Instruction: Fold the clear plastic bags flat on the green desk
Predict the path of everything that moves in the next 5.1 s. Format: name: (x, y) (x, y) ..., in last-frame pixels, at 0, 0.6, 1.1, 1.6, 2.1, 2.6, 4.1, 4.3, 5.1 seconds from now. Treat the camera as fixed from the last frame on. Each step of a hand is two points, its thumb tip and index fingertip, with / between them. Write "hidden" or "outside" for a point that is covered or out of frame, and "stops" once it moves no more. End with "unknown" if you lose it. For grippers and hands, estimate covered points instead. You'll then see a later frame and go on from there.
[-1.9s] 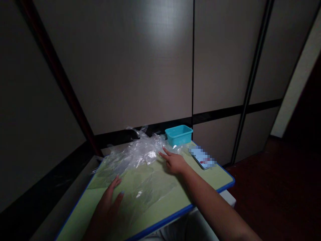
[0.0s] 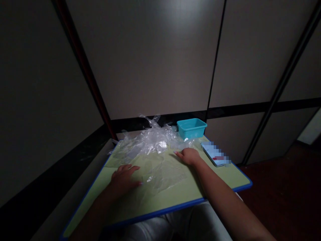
left hand: (139, 181)/(138, 168) (146, 163)/(148, 158) (150, 166)/(148, 160) (147, 162)/(145, 163) (143, 161)/(139, 165) (153, 173)/(153, 161) (153, 165)/(157, 160) (152, 165)/(158, 160) (158, 182)/(157, 160)
right hand: (174, 152)/(183, 159) (174, 153)/(174, 146) (174, 156)/(171, 142) (168, 176)/(163, 158) (168, 176)/(164, 158) (167, 174)/(162, 158) (166, 161)/(162, 155) (165, 163)/(161, 157) (162, 170)/(156, 161)

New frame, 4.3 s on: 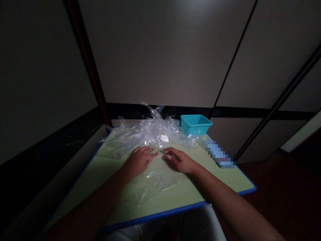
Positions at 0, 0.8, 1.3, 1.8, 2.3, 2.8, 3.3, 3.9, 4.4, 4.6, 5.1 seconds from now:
clear plastic bag: (159, 175) (159, 175) (158, 174) (156, 170) (158, 171) (158, 171) (161, 170) (161, 171) (157, 172) (154, 172) (151, 175)
left hand: (151, 159)/(159, 155) (158, 179)/(157, 154) (146, 150)/(147, 147) (144, 156)/(136, 153) (159, 170)/(162, 154) (159, 170)/(161, 155) (159, 166)/(162, 151) (161, 168)/(163, 152) (154, 155)/(155, 144) (146, 150)/(144, 146) (141, 149)/(137, 147)
right hand: (169, 158)/(163, 152) (164, 166)/(157, 156) (161, 179)/(153, 164) (163, 178)/(155, 162) (168, 160)/(165, 147) (168, 159)/(167, 147) (173, 153)/(173, 143) (173, 153)/(173, 142) (171, 154)/(171, 142) (165, 164)/(162, 150) (157, 189)/(147, 169)

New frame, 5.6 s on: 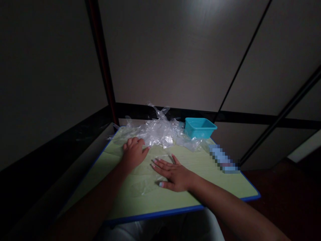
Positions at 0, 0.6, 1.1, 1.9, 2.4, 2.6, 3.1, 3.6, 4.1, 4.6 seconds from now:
clear plastic bag: (156, 174) (155, 175) (158, 175) (158, 176) (158, 175) (159, 175) (159, 174) (159, 170) (159, 167) (162, 165)
left hand: (148, 148)/(144, 146) (149, 148)/(147, 144) (151, 150)/(149, 145) (156, 154)/(155, 154) (159, 187)/(168, 169) (158, 181)/(167, 170) (158, 182)/(168, 173) (150, 172)/(164, 169) (153, 164)/(155, 168) (158, 164)/(156, 167)
right hand: (161, 187)/(153, 166) (175, 187)/(166, 171) (175, 216)/(168, 188) (167, 210)/(161, 186) (169, 188)/(161, 186) (168, 183)/(160, 182) (167, 183)/(160, 184) (167, 182)/(160, 177) (167, 182)/(163, 170) (187, 183)/(183, 168)

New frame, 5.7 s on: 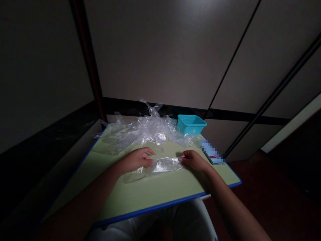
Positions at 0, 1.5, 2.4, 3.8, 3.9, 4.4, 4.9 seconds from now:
left hand: (155, 163)/(154, 158) (151, 160)/(157, 160) (150, 158)/(155, 159) (158, 168)/(165, 161) (159, 169)/(165, 162) (158, 169)/(165, 160) (161, 168)/(166, 159)
right hand: (179, 160)/(182, 163) (183, 156)/(179, 154) (181, 155)/(178, 154) (185, 157)/(181, 153) (186, 155)/(183, 152) (176, 163)/(174, 157) (187, 164)/(182, 155)

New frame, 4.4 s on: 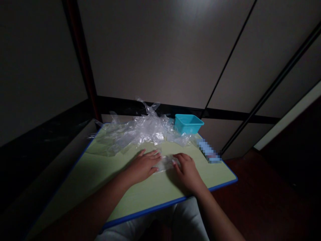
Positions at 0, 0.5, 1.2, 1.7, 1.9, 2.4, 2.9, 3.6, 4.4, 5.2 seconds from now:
left hand: (157, 169)/(163, 160) (159, 168)/(164, 159) (160, 169)/(166, 160) (160, 169)/(166, 159) (160, 169)/(167, 160) (161, 169)/(166, 159) (157, 165)/(161, 156) (154, 165)/(161, 157) (154, 168)/(160, 157) (151, 162)/(159, 159)
right hand: (175, 163)/(172, 156) (185, 163)/(180, 155) (185, 163)/(183, 153) (188, 157)/(188, 162) (185, 155)/(187, 162) (184, 161)/(186, 164) (184, 161)/(186, 164) (185, 161)/(187, 164) (185, 160)/(187, 164) (187, 159)/(189, 160)

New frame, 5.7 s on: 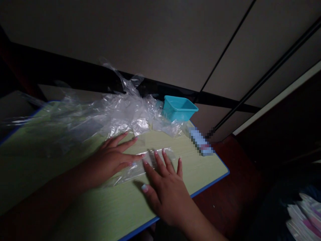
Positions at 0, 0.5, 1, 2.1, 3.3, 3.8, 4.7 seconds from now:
clear plastic bag: (142, 166) (142, 165) (142, 166) (137, 163) (136, 164) (134, 164) (138, 169)
left hand: (131, 161)/(142, 156) (130, 161)/(141, 155) (132, 162)/(140, 155) (187, 155)/(177, 145) (159, 173)/(150, 156) (102, 150)/(92, 155) (111, 152)/(106, 132)
right hand: (145, 188)/(145, 161) (168, 174)/(174, 155) (159, 161)/(162, 142) (161, 166)/(160, 145) (155, 172)/(163, 143) (152, 176)/(163, 143) unknown

